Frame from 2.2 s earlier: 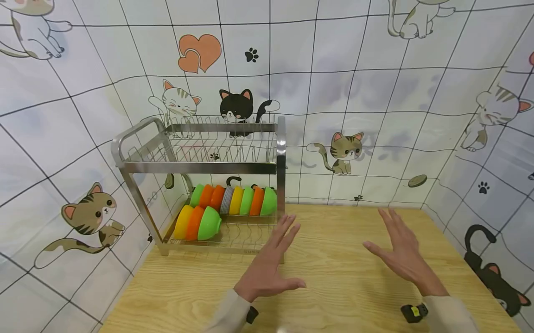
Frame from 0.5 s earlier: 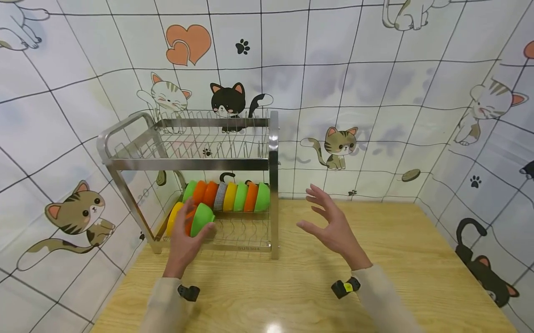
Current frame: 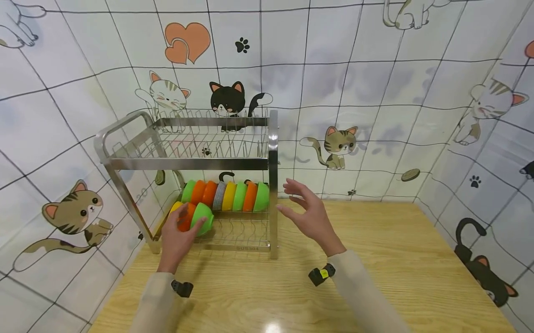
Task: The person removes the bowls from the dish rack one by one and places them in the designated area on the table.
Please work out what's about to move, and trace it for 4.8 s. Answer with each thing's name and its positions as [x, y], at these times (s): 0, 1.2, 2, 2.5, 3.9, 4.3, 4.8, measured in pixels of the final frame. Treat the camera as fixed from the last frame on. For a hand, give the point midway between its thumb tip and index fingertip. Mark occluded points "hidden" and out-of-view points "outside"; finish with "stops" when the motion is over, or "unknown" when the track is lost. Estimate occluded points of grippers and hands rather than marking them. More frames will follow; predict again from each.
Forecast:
green plastic bowl: [202, 219] [204, 220] [205, 218] [205, 215] [219, 205] [226, 209] [234, 216]
left hand: [199, 212] [199, 220] [197, 218] [197, 218] [208, 215] [217, 222] [225, 230]

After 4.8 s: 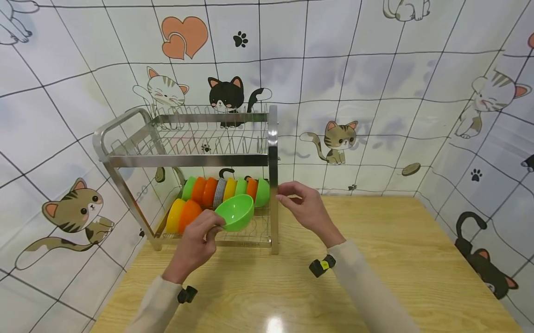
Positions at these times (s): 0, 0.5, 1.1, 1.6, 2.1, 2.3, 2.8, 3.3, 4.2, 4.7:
green plastic bowl: [234, 213] [246, 220] [268, 230] [277, 234] [282, 238] [286, 237] [310, 219] [329, 202] [338, 193] [329, 197]
left hand: [226, 227] [233, 235] [251, 242] [258, 245] [265, 247] [273, 248] [265, 220] [265, 199] [276, 195] [277, 195]
right hand: [280, 194] [289, 209] [293, 241] [300, 256] [305, 258] [310, 256] [328, 242] [345, 223] [347, 206] [337, 209]

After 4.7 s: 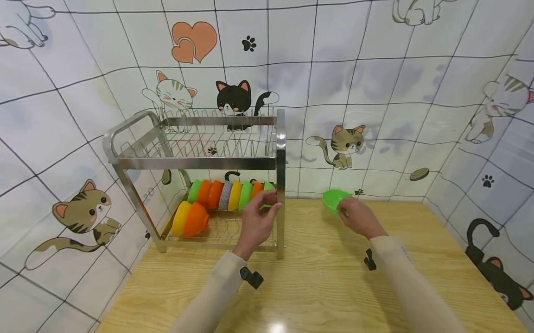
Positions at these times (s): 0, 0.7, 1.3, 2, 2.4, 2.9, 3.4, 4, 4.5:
left hand: [284, 199] [285, 199] [284, 200] [285, 201] [284, 201] [284, 202] [280, 202] [240, 195] [213, 194]
right hand: [343, 213] [337, 220] [334, 221] [332, 212] [332, 206] [325, 198] [301, 196] [289, 195] [284, 193]

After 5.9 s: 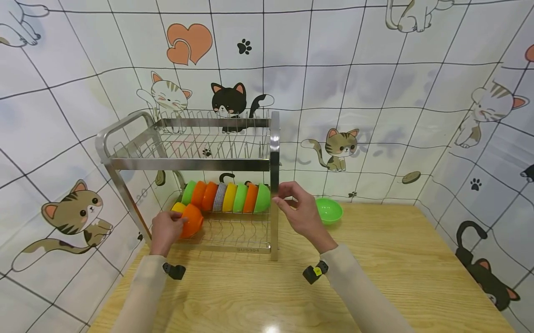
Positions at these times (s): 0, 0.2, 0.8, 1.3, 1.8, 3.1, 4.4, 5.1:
orange plastic bowl: [191, 221] [191, 221] [191, 220] [193, 219] [197, 214] [215, 213] [254, 228] [280, 240]
left hand: [187, 219] [187, 219] [186, 218] [188, 216] [191, 212] [208, 221] [243, 241] [266, 254]
right hand: [278, 195] [279, 195] [279, 196] [278, 196] [278, 196] [279, 197] [295, 230] [300, 260]

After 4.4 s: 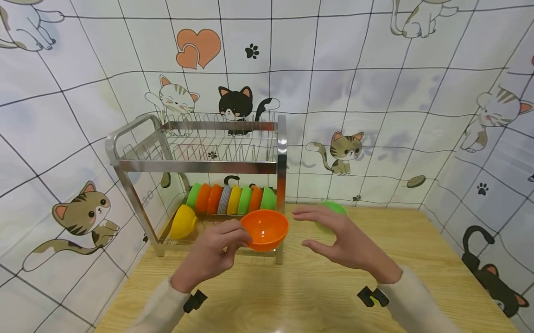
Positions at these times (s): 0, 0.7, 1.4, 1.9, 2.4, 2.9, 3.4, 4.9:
orange plastic bowl: [264, 229] [292, 241] [302, 239] [324, 219] [340, 207] [353, 203] [362, 206] [367, 217]
left hand: [250, 243] [273, 256] [284, 255] [272, 222] [273, 210] [279, 204] stops
right hand: [302, 232] [308, 262] [317, 265] [335, 243] [350, 227] [361, 219] [367, 220] [370, 230]

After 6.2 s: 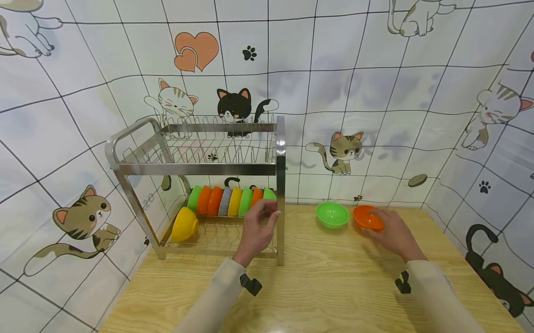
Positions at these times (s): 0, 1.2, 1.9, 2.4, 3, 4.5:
left hand: [282, 209] [284, 209] [267, 205] [236, 199] [203, 198] [184, 221]
right hand: [370, 221] [343, 204] [314, 200] [295, 198] [284, 194] [283, 195]

